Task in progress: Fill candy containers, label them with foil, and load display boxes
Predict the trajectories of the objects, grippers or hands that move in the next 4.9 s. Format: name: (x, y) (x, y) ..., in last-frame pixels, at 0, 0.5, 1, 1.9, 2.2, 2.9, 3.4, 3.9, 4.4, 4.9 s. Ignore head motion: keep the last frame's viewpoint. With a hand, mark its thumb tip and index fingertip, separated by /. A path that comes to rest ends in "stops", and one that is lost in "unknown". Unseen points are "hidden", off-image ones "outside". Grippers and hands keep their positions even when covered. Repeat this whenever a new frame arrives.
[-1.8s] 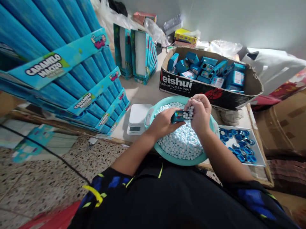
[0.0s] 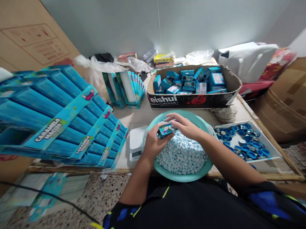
blue candy container: (166, 130) (166, 130) (166, 130) (165, 130) (165, 131) (167, 133) (167, 135) (165, 130) (127, 137) (133, 137)
left hand: (174, 135)/(168, 124) (174, 135)/(168, 125) (174, 135)/(168, 124) (174, 135)/(168, 125) (173, 135)/(168, 124) (174, 137)/(168, 127) (174, 139)/(171, 128) (171, 134)/(162, 124) (134, 135)/(124, 133) (118, 150)/(120, 136)
right hand: (170, 122)/(165, 118) (170, 125)/(166, 121) (172, 125)/(166, 122) (169, 126)/(166, 124) (170, 125)/(167, 124) (170, 128)/(164, 126) (174, 133)/(165, 127) (179, 124)/(170, 115) (175, 141)/(168, 131) (179, 138)/(176, 138)

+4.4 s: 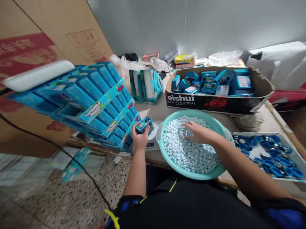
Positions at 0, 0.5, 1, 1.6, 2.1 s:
blue candy container: (143, 125) (148, 127) (148, 127) (161, 125) (157, 122)
left hand: (149, 125)/(140, 122) (134, 135)/(137, 124) (132, 135)/(139, 126) (158, 131)/(163, 120) (157, 129)/(166, 124)
right hand: (186, 137)/(180, 127) (191, 136)/(188, 135) (191, 135)/(190, 136) (189, 135)/(188, 135) (187, 132)/(186, 131)

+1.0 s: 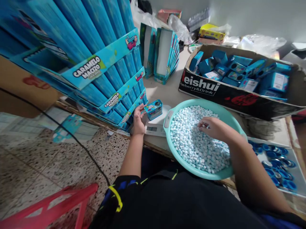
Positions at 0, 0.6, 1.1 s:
blue candy container: (154, 109) (175, 112) (171, 107)
left hand: (134, 115)/(142, 105) (170, 118)/(180, 107) (168, 115)/(181, 112)
right hand: (201, 128)/(199, 129) (198, 128)/(197, 128) (199, 125)/(196, 123)

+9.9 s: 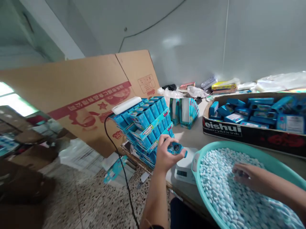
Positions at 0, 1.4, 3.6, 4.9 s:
blue candy container: (176, 149) (131, 128) hidden hidden
left hand: (184, 151)/(178, 145) (141, 121)/(135, 122) (232, 184)/(226, 175) (131, 111)/(124, 109)
right hand: (233, 177)/(235, 179) (239, 185)/(238, 181) (223, 178)/(221, 172) unknown

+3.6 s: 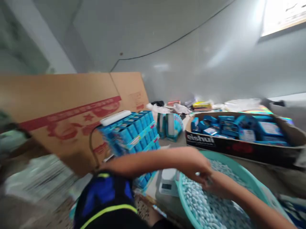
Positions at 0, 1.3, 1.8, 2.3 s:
left hand: (205, 185)/(200, 178) (120, 124)/(113, 121) (141, 105)/(147, 98) (205, 169)/(207, 169)

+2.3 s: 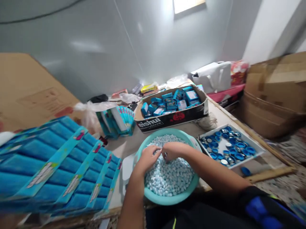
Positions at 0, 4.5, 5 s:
right hand: (167, 158)/(165, 158) (212, 141)/(215, 142) (213, 140)/(214, 140)

